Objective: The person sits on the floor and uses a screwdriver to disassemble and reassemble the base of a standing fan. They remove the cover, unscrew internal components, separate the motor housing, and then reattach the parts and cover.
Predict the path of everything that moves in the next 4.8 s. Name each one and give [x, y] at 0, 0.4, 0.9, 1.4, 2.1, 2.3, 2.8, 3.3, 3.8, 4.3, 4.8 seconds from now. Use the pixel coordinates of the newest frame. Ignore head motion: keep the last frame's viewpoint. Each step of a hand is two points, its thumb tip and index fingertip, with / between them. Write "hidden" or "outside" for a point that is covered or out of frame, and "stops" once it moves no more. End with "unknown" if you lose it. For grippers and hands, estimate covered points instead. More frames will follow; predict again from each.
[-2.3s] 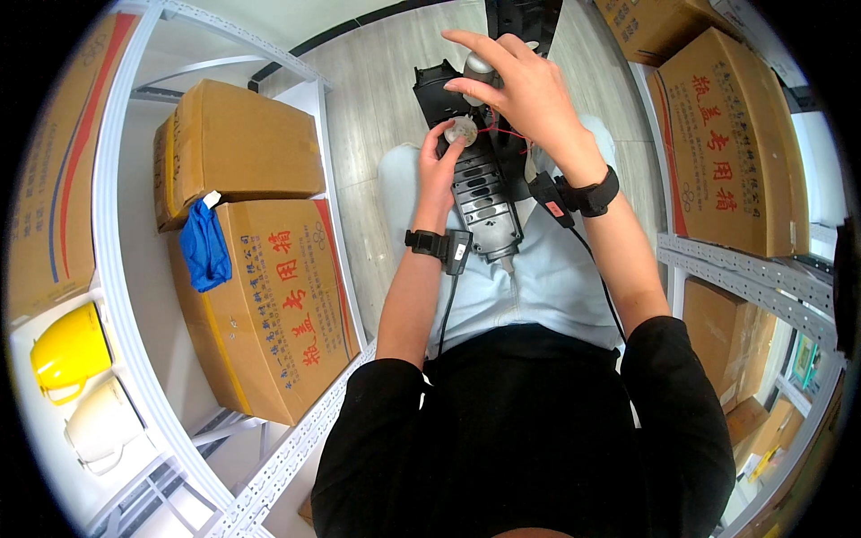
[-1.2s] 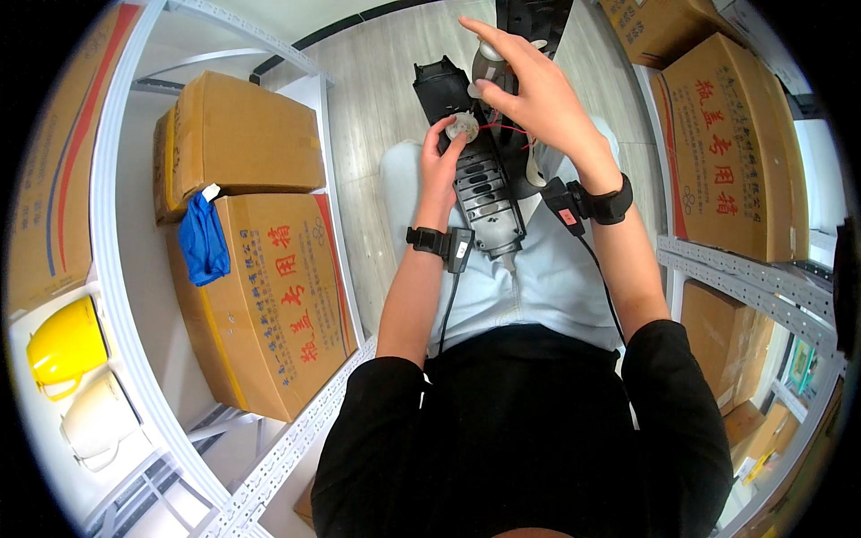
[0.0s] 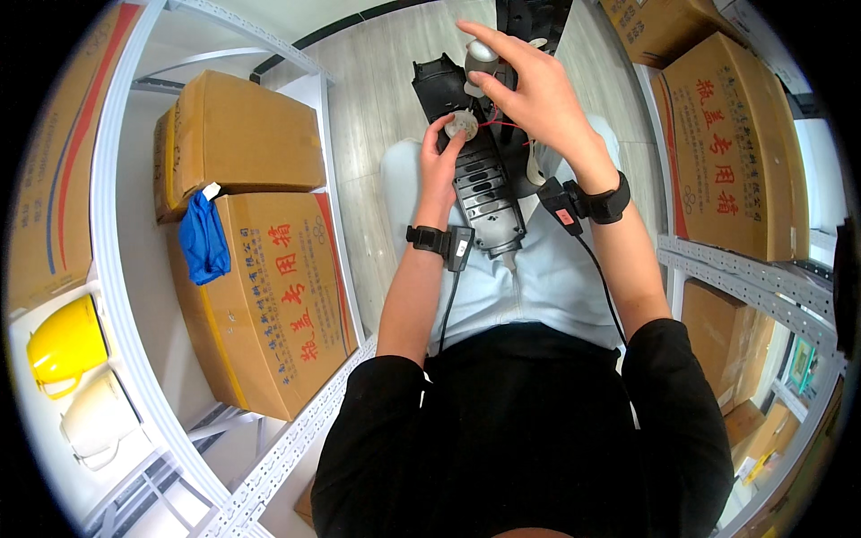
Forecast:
grey-handled screwdriver: [479, 67] [479, 67] [489, 68] [475, 98] [473, 99] [470, 99] [451, 119] [462, 114] [565, 98] [491, 121] [492, 123]
long black plastic fan cover: [474, 164] [474, 164] [472, 161] [471, 160] [471, 160] [471, 160] [473, 161] [473, 160] [442, 148] [432, 138] [424, 135]
left hand: [466, 132]/[455, 115] [465, 131]/[454, 114] [423, 125]/[449, 112] [420, 125]/[448, 112] unknown
right hand: [472, 73]/[461, 23] [476, 74]/[460, 32] [488, 76]/[475, 32] [478, 105]/[467, 61] [476, 106]/[463, 63] [475, 107]/[458, 66] [461, 121]/[424, 95] [473, 128]/[447, 85] [545, 98]/[543, 83] [483, 128]/[484, 96] [482, 133]/[485, 120]

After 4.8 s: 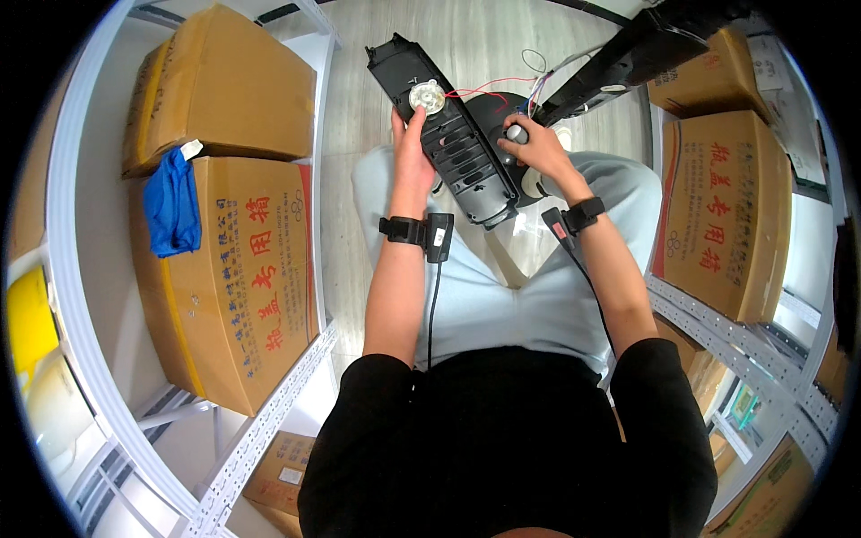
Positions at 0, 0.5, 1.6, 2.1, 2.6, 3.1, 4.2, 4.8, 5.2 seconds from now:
grey-handled screwdriver: [515, 134] [532, 193] [520, 191] [516, 189] [516, 192] [569, 184] [572, 100] [596, 142] [589, 158]
long black plastic fan cover: [447, 132] [448, 132] [468, 115] [462, 121] [471, 124] [481, 132] [489, 135] stops
black wired switch block: hidden [503, 149] [497, 149] [495, 156] [497, 167] [504, 173] stops
left hand: [418, 104]/[414, 92] [425, 110]/[424, 104] [485, 127]/[456, 94] [484, 130]/[454, 101] [489, 137]/[459, 105] [495, 142]/[472, 110] [504, 153]/[474, 114] [499, 150]/[429, 96] [500, 148]/[455, 92]
right hand: [504, 143]/[508, 129] [528, 205]/[514, 182] [518, 203]/[493, 169] [516, 199]/[495, 163] [514, 201]/[501, 173] [545, 189]/[551, 164] [557, 91]/[571, 83] [617, 142]/[619, 127] [605, 158]/[608, 143]

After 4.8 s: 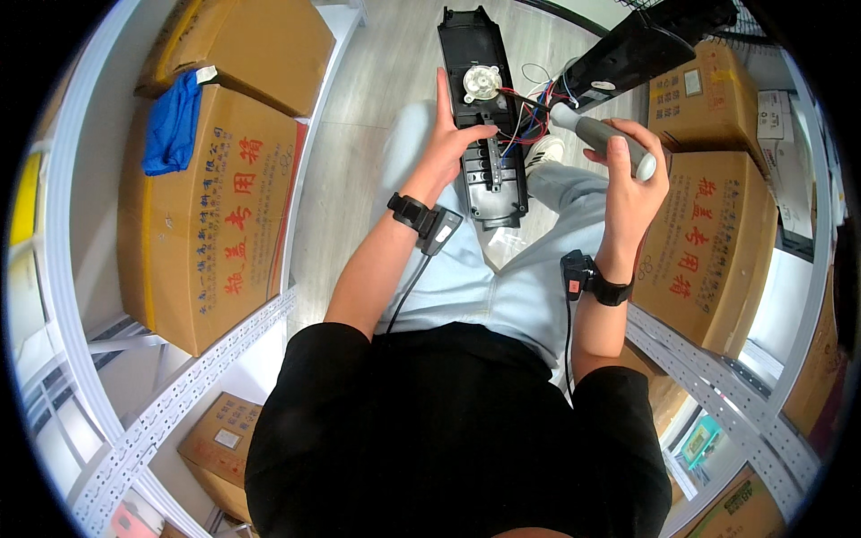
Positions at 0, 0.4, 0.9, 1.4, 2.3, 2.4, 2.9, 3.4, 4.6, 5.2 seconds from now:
grey-handled screwdriver: [587, 129] [578, 143] [580, 144] [577, 147] [577, 139] [567, 136] [553, 133] [547, 132] [542, 121] [539, 117]
left hand: [494, 132]/[440, 72] [495, 130]/[465, 72] [491, 116]/[488, 106] [490, 116]/[489, 109] [496, 125]/[490, 105] [497, 126]/[491, 104] [501, 128]/[494, 103] [501, 128]/[493, 103] [500, 123]/[495, 113] [500, 123]/[494, 112]
right hand: [607, 131]/[611, 120] [594, 144]/[599, 134] [603, 148]/[604, 137] [594, 152]/[598, 141] [590, 136]/[598, 132] [574, 133]/[588, 129] [553, 128]/[571, 122] [545, 132]/[567, 123] [543, 117]/[574, 97] [550, 122]/[584, 108]

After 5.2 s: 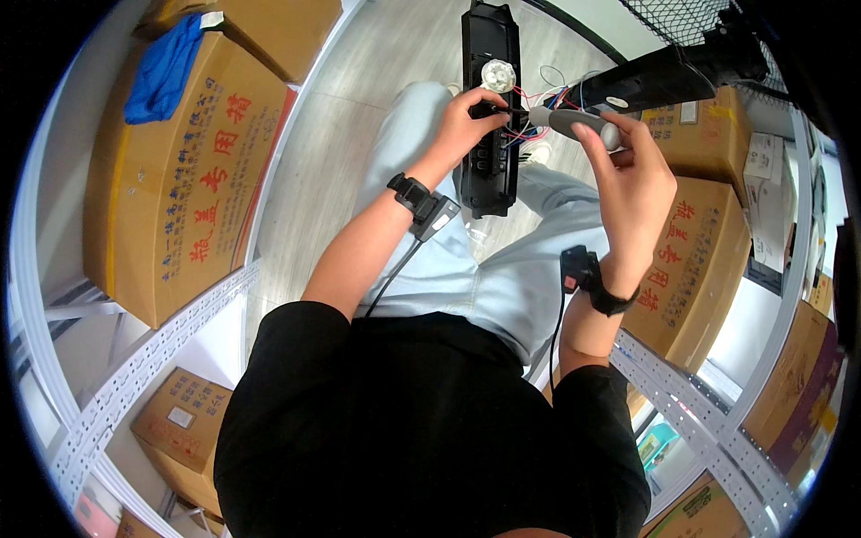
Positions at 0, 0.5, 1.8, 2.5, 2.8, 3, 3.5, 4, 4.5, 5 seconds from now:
right hand: [574, 129]/[606, 123] [583, 128]/[612, 109] [583, 123]/[609, 110] [590, 123]/[616, 110] [589, 120]/[615, 118] [584, 121]/[604, 101] [583, 123]/[603, 106] stops

